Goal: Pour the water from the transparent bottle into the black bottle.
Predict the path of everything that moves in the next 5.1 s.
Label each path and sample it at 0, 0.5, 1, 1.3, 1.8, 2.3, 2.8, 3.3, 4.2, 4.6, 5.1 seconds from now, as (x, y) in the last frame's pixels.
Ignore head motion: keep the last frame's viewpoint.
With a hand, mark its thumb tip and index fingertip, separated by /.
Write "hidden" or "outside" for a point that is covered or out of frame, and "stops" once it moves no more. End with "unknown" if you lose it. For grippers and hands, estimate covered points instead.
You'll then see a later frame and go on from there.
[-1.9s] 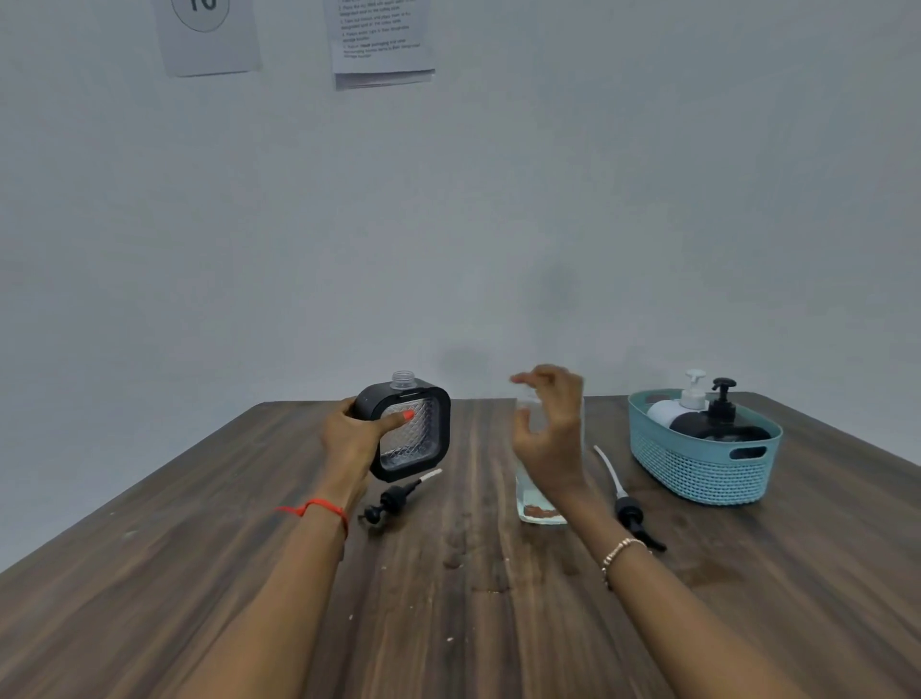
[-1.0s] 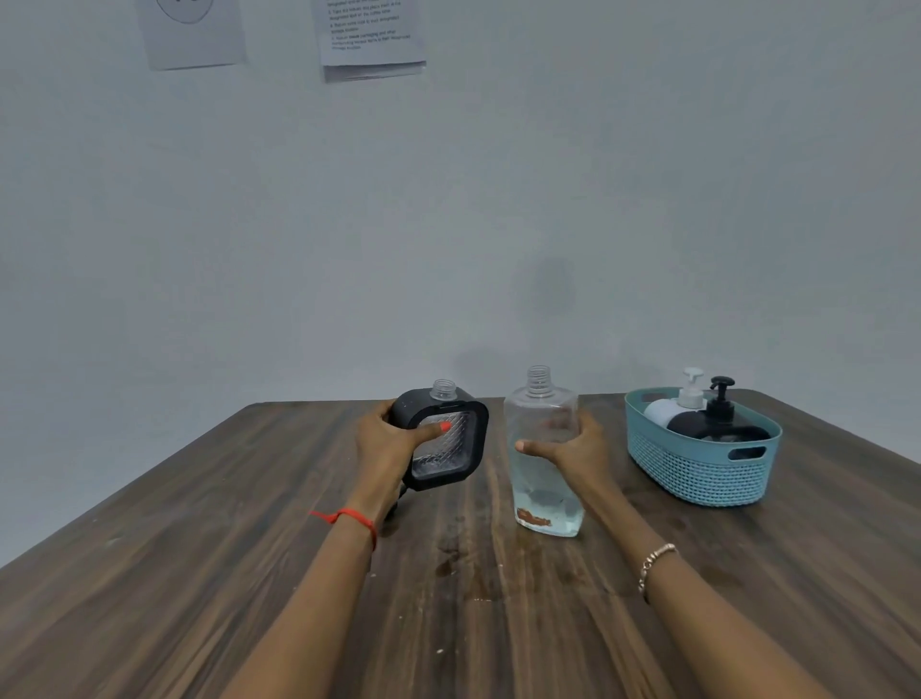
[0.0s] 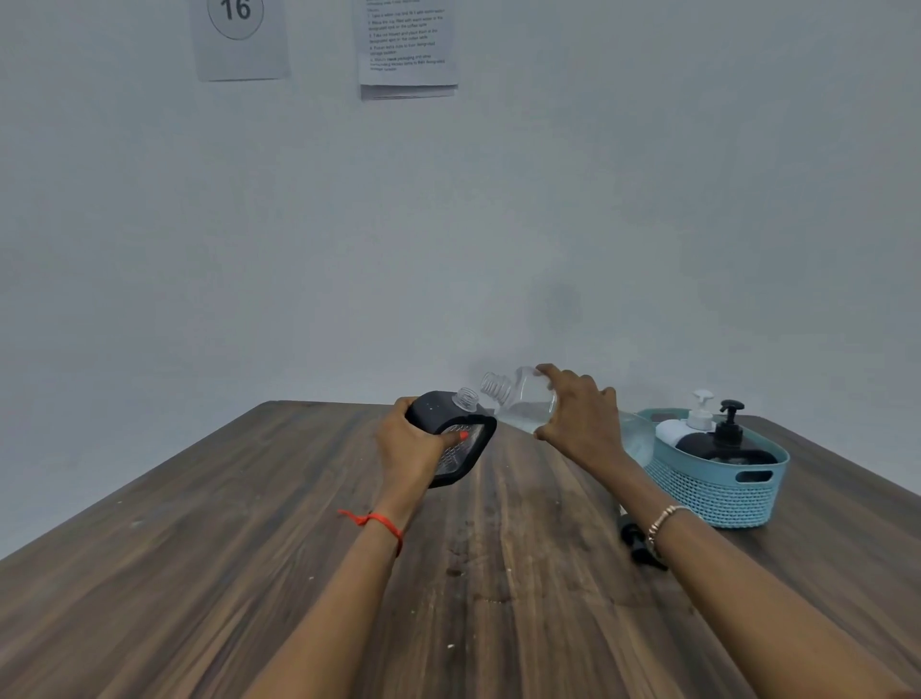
black square bottle with clear window: (452, 437) (458, 443) (468, 446) (470, 447) (467, 451) (465, 453) (467, 459) (467, 461) (467, 467) stops
left hand: (467, 434)/(431, 405) (473, 438)/(436, 408) (483, 440)/(446, 411) (485, 442)/(448, 411) (484, 444)/(446, 418) (483, 447)/(446, 421) (484, 449)/(448, 426) (485, 451)/(446, 428) (485, 458)/(449, 433) stops
right hand: (543, 423)/(537, 366) (551, 422)/(538, 369) (563, 417)/(543, 367) stops

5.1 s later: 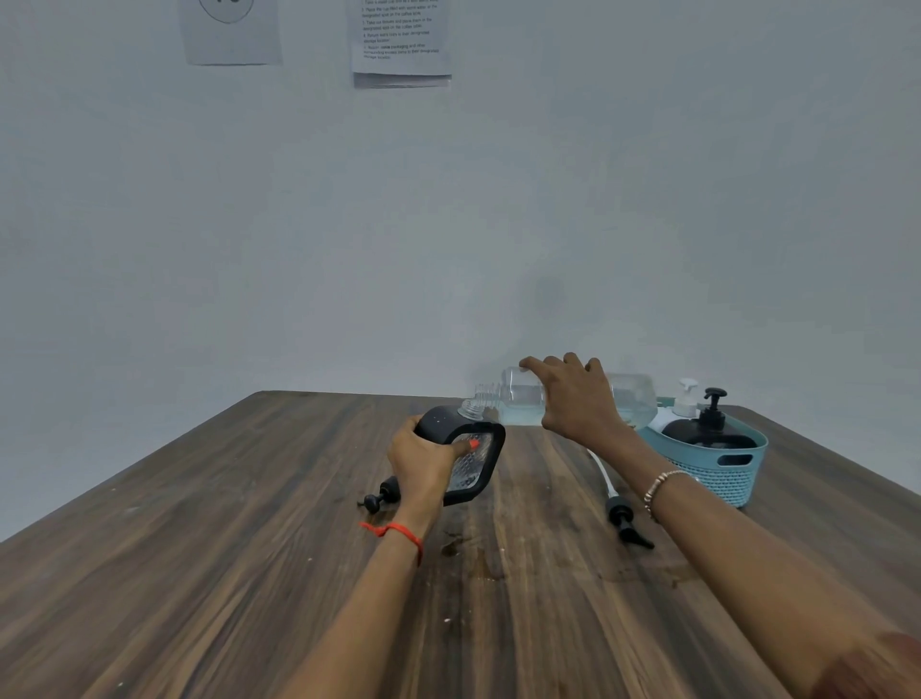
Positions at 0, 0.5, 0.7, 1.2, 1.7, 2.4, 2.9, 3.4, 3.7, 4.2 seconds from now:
tall transparent bottle: (568, 398) (568, 397) (567, 397) (568, 394) (568, 397) (554, 427) (563, 416) (572, 408) stops
right hand: (553, 401)/(522, 359) (553, 401)/(522, 359) (552, 400)/(521, 357) (553, 399)/(522, 356) (552, 400)/(522, 357) (525, 436)/(534, 379) (538, 434)/(531, 376) (543, 430)/(530, 370) (544, 429)/(527, 369) (550, 426)/(525, 370)

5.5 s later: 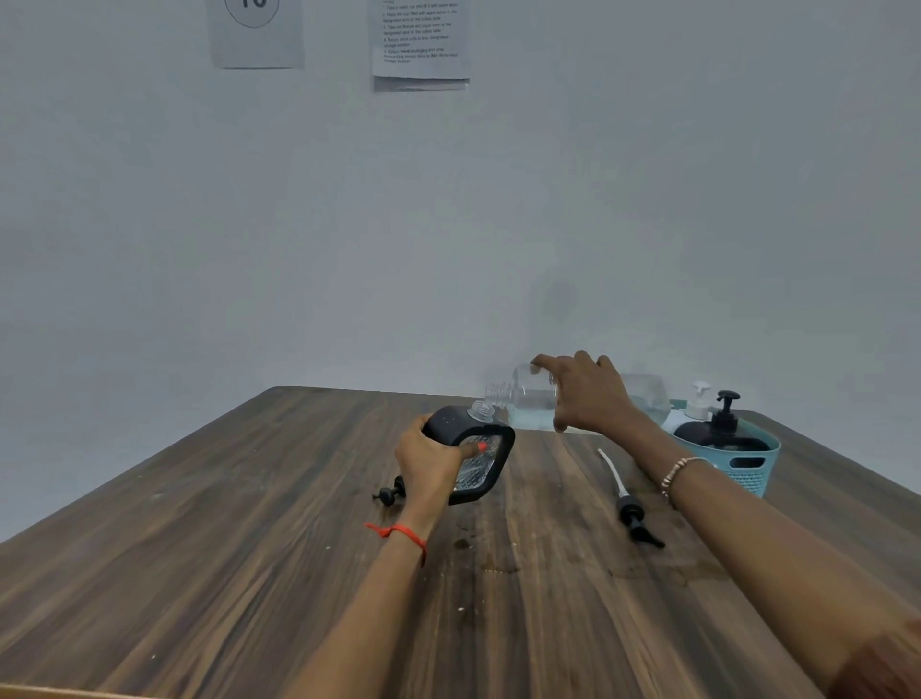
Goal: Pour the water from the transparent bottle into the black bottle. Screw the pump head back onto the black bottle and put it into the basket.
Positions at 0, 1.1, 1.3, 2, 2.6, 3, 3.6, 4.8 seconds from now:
black square bottle with clear window: (469, 454) (470, 459) (471, 461) (464, 455) (418, 446) (397, 432) (361, 429) (461, 413)
tall transparent bottle: (580, 398) (582, 401) (581, 403) (570, 431) (553, 450) stops
black pump head with short tube: (399, 489) (399, 489) (399, 489) (399, 489) (399, 489) (399, 489) (404, 485) (508, 267)
left hand: (486, 446)/(449, 420) (488, 452)/(451, 427) (487, 454)/(452, 429) (475, 447)/(447, 424) (424, 435)/(402, 413) (401, 420)/(380, 400) (366, 416)/(344, 401) (467, 404)/(443, 378)
right hand: (558, 420)/(533, 365) (560, 423)/(534, 367) (561, 424)/(533, 368) (539, 430)/(554, 383) (536, 447)/(551, 419) (542, 373)/(578, 339) (412, 484)/(385, 470) (500, 269)/(491, 267)

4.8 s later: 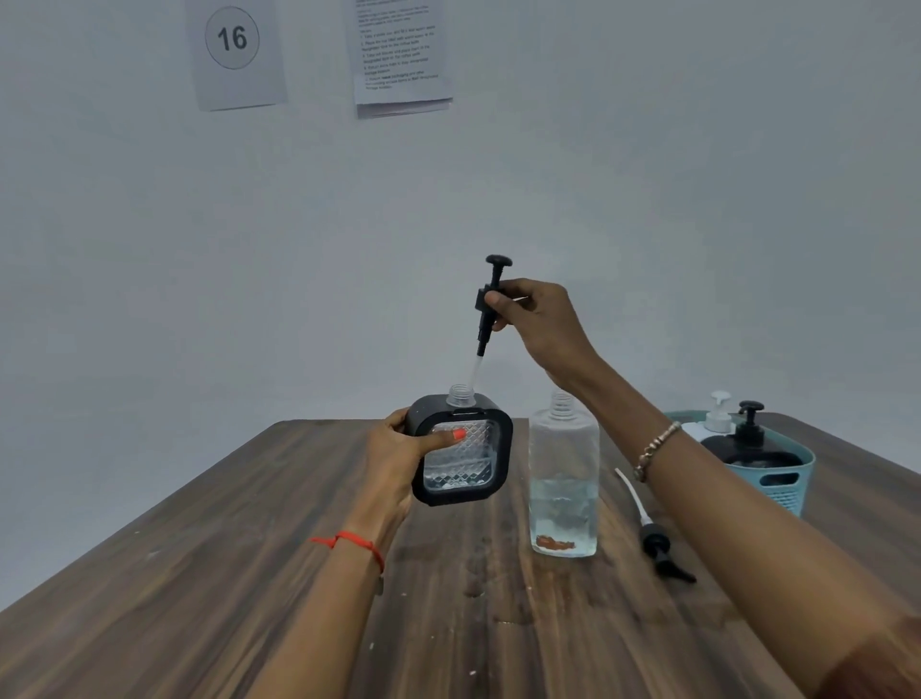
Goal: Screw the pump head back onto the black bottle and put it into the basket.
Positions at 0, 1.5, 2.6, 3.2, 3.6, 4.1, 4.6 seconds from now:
black square bottle with clear window: (460, 450) (477, 459) (486, 463) (479, 464) (480, 466) (473, 461) (514, 380)
black pump head with short tube: (489, 300) (474, 395) (487, 401) (482, 403) (478, 403) (473, 401) (518, 313)
left hand: (466, 441)/(440, 413) (478, 450)/(462, 419) (488, 453)/(471, 422) (481, 456)/(464, 424) (484, 455)/(463, 429) (482, 445)/(457, 423) (521, 358)/(499, 337)
right hand: (490, 294)/(480, 293) (491, 399)/(484, 373) (470, 410)/(473, 391) (470, 413)/(466, 396) (464, 413)/(466, 396) (467, 416)/(484, 386) (544, 362)/(548, 330)

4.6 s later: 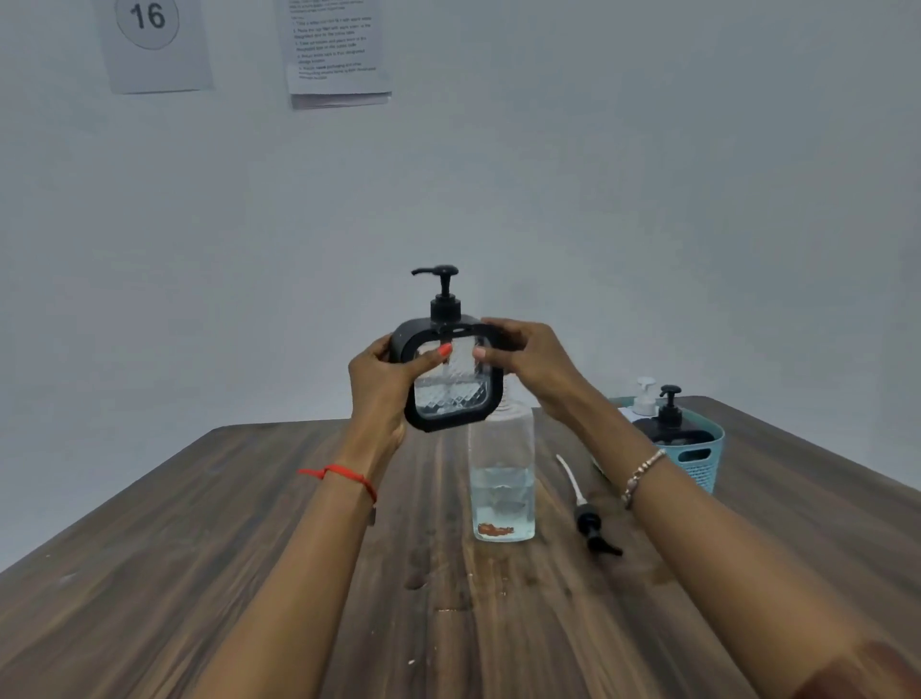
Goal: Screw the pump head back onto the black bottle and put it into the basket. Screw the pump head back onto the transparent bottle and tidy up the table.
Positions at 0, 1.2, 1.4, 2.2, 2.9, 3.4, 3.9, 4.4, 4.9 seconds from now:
black square bottle with clear window: (449, 373) (620, 366) (621, 378) (620, 404) (610, 407) stops
black pump head with short tube: (446, 307) (622, 326) (625, 341) (629, 390) stops
black pump head with long tube: (587, 519) (587, 519) (587, 519) (587, 519) (587, 519) (587, 519) (589, 498) (621, 351) (650, 318)
left hand: (452, 351)/(431, 332) (620, 350)/(599, 337) (621, 364)/(599, 349) (626, 400)/(624, 404) (614, 390)/(596, 383) (561, 337)/(549, 326) (490, 389)/(453, 370) (514, 455)/(501, 420) (511, 449)/(494, 417)
right hand: (476, 355)/(481, 324) (645, 358)/(642, 334) (646, 375)/(640, 352) (673, 412)/(655, 405) (678, 362)/(668, 357) (596, 385)/(588, 376) (583, 486)/(588, 480) (640, 358)/(606, 343) (663, 319)/(636, 310)

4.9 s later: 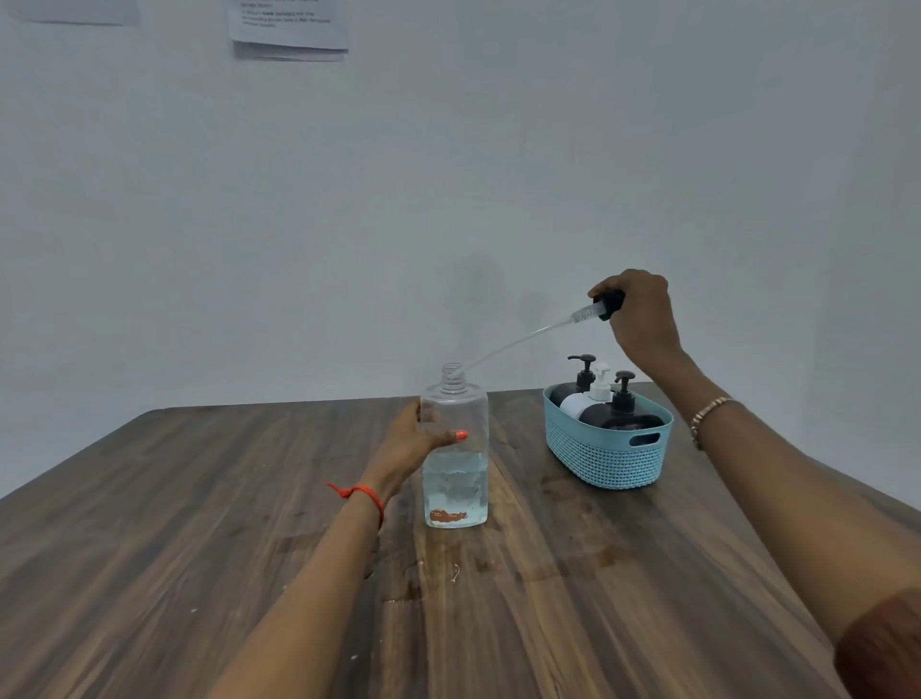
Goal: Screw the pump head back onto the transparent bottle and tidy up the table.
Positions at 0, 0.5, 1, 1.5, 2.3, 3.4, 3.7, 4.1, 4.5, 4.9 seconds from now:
black pump head with long tube: (609, 303) (581, 272) (459, 370) (462, 368) (463, 370) (463, 374) (473, 372) (462, 368) stops
left hand: (466, 434)/(450, 401) (467, 437)/(450, 402) (474, 438)/(443, 406) (476, 439)/(445, 406) (476, 436)/(443, 407) (473, 443)/(454, 409) (476, 441)/(450, 408) (473, 435)/(451, 410) (472, 443)/(454, 419) (478, 437)/(460, 411)
right hand: (621, 304)/(595, 294) (606, 274)/(570, 259) (476, 352)/(431, 351) (451, 378)/(450, 362) (445, 377)/(457, 361) (436, 373)/(439, 367) (437, 378)/(453, 367) (456, 375)/(453, 354) (443, 377)/(448, 361) (448, 376)/(452, 360)

